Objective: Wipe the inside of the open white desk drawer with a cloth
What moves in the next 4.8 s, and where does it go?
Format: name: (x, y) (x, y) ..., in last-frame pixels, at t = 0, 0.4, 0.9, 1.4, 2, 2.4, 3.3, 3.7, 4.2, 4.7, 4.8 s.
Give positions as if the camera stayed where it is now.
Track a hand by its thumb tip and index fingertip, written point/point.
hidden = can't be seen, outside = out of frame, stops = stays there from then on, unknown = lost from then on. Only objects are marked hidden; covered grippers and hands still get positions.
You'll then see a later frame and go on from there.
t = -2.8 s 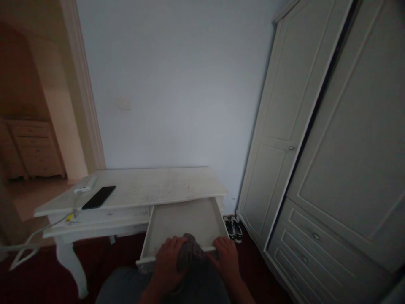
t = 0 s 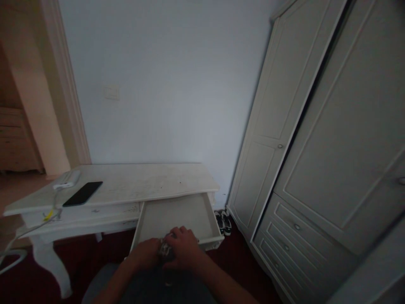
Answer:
gray-brown cloth: (166, 251) (191, 252) (208, 214) (205, 204) (209, 212) (206, 204) stops
right hand: (162, 272)/(164, 240) (198, 256)/(193, 237) (211, 215)/(212, 205) (211, 207)/(211, 199) (207, 218)/(211, 203) (207, 206)/(210, 196) stops

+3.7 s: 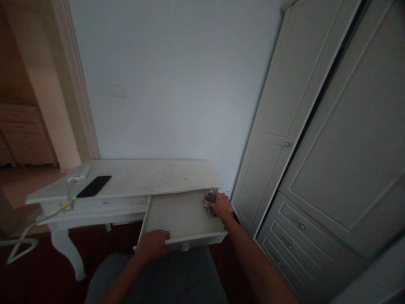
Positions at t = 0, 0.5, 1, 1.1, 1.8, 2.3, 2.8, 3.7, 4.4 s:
gray-brown cloth: (210, 202) (210, 202) (210, 202) (210, 202) (210, 201) (211, 201) (210, 201) (217, 219) (214, 212)
right hand: (210, 202)/(214, 195) (210, 202)/(214, 194) (210, 202)/(214, 194) (210, 202)/(215, 194) (210, 203)/(215, 194) (210, 203)/(215, 195) (209, 203)/(215, 195) (216, 226)/(218, 212) (214, 212)/(215, 205)

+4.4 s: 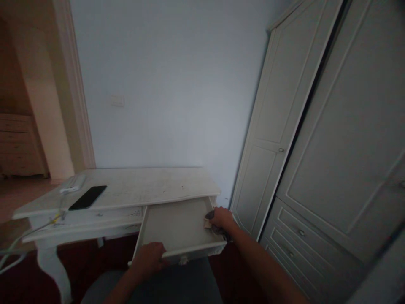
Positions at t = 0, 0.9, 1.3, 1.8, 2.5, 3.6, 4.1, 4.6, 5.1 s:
gray-brown cloth: (212, 221) (216, 232) (213, 226) (208, 215) (210, 228) stops
white desk drawer: (178, 229) (178, 235) (179, 235) (180, 238) (180, 235) stops
left hand: (165, 262)/(163, 255) (168, 275)/(166, 267) stops
right hand: (212, 222)/(214, 214) (217, 236)/(218, 226) (213, 227)/(216, 219) (211, 214)/(210, 205) (215, 232)/(213, 222) stops

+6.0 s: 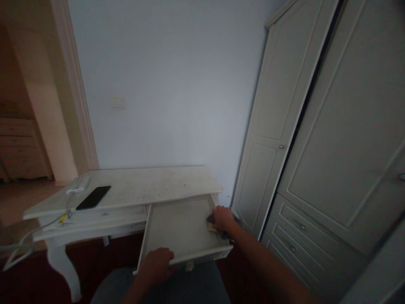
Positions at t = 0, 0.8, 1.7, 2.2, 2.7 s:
gray-brown cloth: (213, 223) (213, 222) (212, 213) stops
right hand: (216, 223)/(215, 215) (215, 223)/(215, 215) (214, 216)/(215, 205) (215, 212)/(212, 203) (216, 212)/(214, 204)

